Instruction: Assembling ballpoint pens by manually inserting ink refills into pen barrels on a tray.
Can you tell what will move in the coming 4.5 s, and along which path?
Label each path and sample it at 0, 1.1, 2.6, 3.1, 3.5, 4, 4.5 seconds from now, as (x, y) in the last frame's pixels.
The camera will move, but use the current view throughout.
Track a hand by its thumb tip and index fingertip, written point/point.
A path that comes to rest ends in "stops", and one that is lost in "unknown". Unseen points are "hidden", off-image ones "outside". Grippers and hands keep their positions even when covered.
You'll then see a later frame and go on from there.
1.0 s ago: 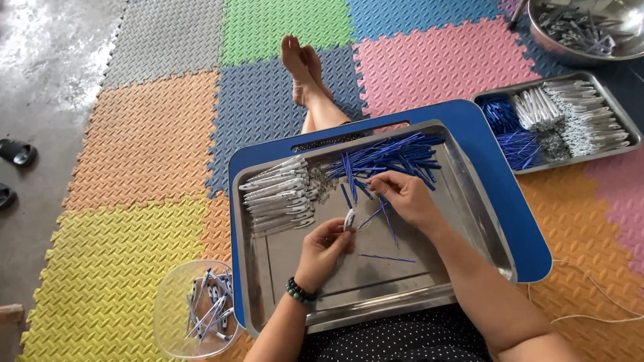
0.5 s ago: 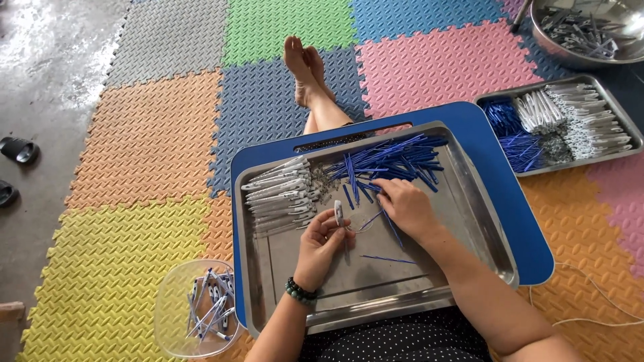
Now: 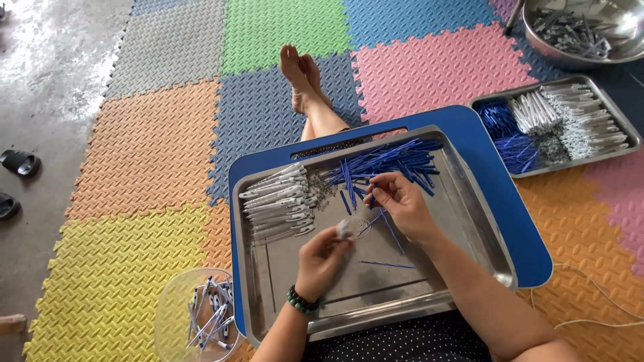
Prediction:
white pen barrel: (343, 231) (351, 224) (354, 224) (354, 223) hidden hidden hidden
left hand: (347, 244)/(343, 227) (347, 241)/(350, 227) (347, 239)/(351, 231) (348, 239)/(350, 229) (263, 233)/(254, 219) (194, 272)/(183, 262) (281, 210)/(286, 196)
right hand: (375, 192)/(371, 179) (372, 197)/(371, 188) (364, 210)/(359, 210) (362, 205)/(360, 210) (358, 221)/(356, 215) (330, 207)/(325, 204) (344, 211)/(341, 207)

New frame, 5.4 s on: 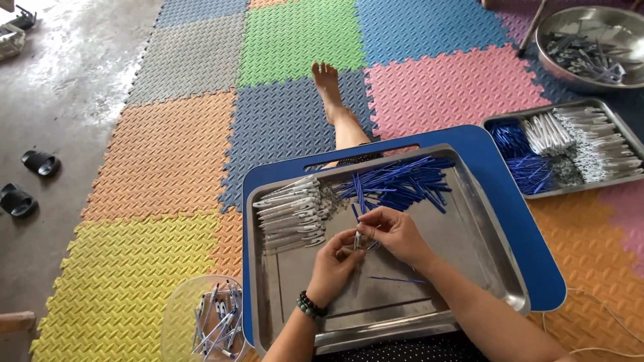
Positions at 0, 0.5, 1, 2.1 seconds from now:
thin blue ink refill: (405, 259) (405, 259) (405, 259) (383, 207)
right hand: (363, 230)/(360, 223) (362, 231)/(359, 228) (363, 232)/(359, 229) (392, 194)/(399, 175)

